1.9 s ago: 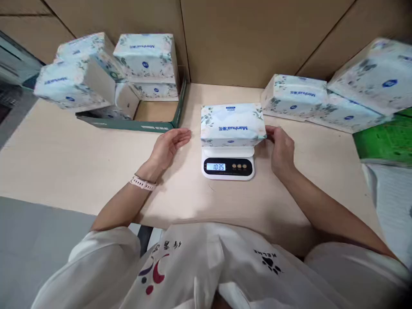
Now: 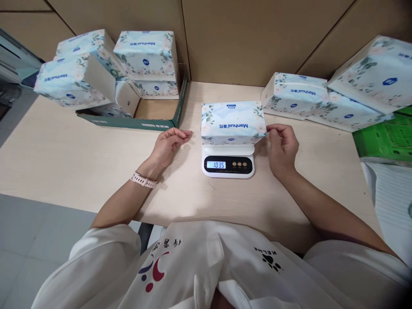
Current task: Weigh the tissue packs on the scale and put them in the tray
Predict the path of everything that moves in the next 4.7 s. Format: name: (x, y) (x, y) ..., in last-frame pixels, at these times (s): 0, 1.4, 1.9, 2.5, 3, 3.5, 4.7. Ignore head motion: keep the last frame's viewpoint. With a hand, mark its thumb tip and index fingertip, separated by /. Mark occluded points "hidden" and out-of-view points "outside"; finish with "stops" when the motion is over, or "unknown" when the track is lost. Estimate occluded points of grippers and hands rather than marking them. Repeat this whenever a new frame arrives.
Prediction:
floral tissue pack: (233, 122) (298, 63) (308, 62) (327, 61) stops
floral tissue pack: (74, 82) (74, 82) (74, 82) (74, 82) (79, 84) (85, 61) (231, 122)
left hand: (185, 138)/(183, 137) (275, 73)/(273, 51) unknown
right hand: (271, 128)/(264, 129) (392, 38)/(401, 29) (409, 64)/(391, 73) (316, 72)/(298, 77) unknown

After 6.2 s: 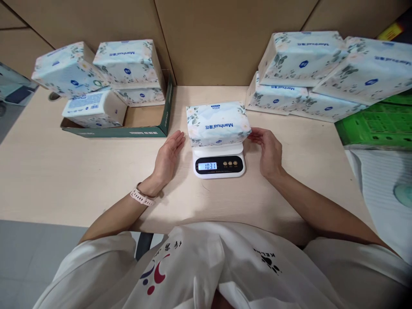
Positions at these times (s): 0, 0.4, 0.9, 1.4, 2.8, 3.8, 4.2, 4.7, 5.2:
floral tissue pack: (218, 124) (218, 124) (218, 124) (218, 124) outside (361, 36) stops
floral tissue pack: (127, 63) (127, 63) (127, 63) (127, 63) (127, 63) (126, 63) (210, 108) (220, 124) (221, 121)
left hand: (175, 137)/(182, 131) (175, 138)/(182, 133) (175, 137)/(182, 138) (178, 139)/(186, 136) (353, 65)/(345, 59) (86, 50)/(108, 48) (183, 135)/(185, 100) (190, 145)/(191, 121) (178, 143)/(180, 133)
right hand: (265, 129)/(249, 131) (264, 130)/(248, 132) (262, 131)/(249, 141) (256, 137)/(245, 132) outside (130, 11)/(133, 44) (261, 98)/(233, 85) (270, 121)/(250, 113) (267, 130)/(254, 128)

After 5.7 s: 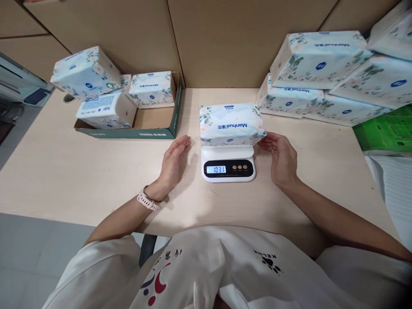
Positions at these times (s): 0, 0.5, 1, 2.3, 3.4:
right hand: (278, 134)/(262, 134) (276, 135)/(260, 136) (274, 135)/(260, 137) (272, 136)/(259, 138) (266, 138)/(258, 141)

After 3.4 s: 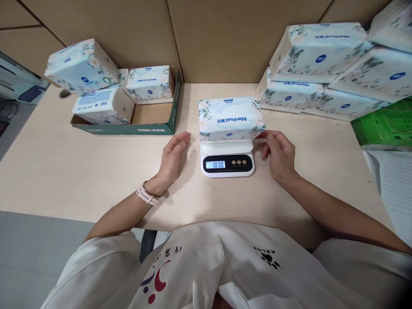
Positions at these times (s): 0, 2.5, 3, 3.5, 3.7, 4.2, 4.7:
floral tissue pack: (395, 24) outside outside outside stops
floral tissue pack: (230, 118) outside outside (361, 4) stops
floral tissue pack: (150, 84) (150, 84) (150, 84) (150, 84) (148, 87) (147, 88) (126, 24)
left hand: (186, 141)/(187, 135) (314, 28)/outside (293, 46)/(295, 11) unknown
right hand: (266, 132)/(257, 136) outside unknown

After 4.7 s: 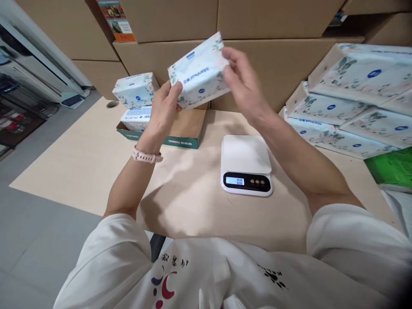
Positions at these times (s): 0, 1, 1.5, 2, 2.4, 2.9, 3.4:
floral tissue pack: (200, 70) (253, 142) stops
left hand: (187, 84)/(190, 86) (213, 151)/(210, 142) (211, 155)/(209, 148) stops
right hand: (220, 71)/(214, 58) (301, 152)/(287, 145) (297, 151)/(282, 149) (296, 152)/(281, 149) (295, 152)/(279, 150) (292, 152)/(278, 152) (294, 154)/(274, 152)

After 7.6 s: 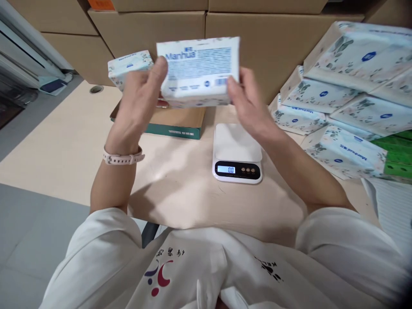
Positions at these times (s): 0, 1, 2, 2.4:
floral tissue pack: (198, 71) (243, 132) stops
right hand: (219, 79)/(216, 82) (288, 137)/(269, 138) (287, 142)/(271, 144) (361, 162)/(335, 174)

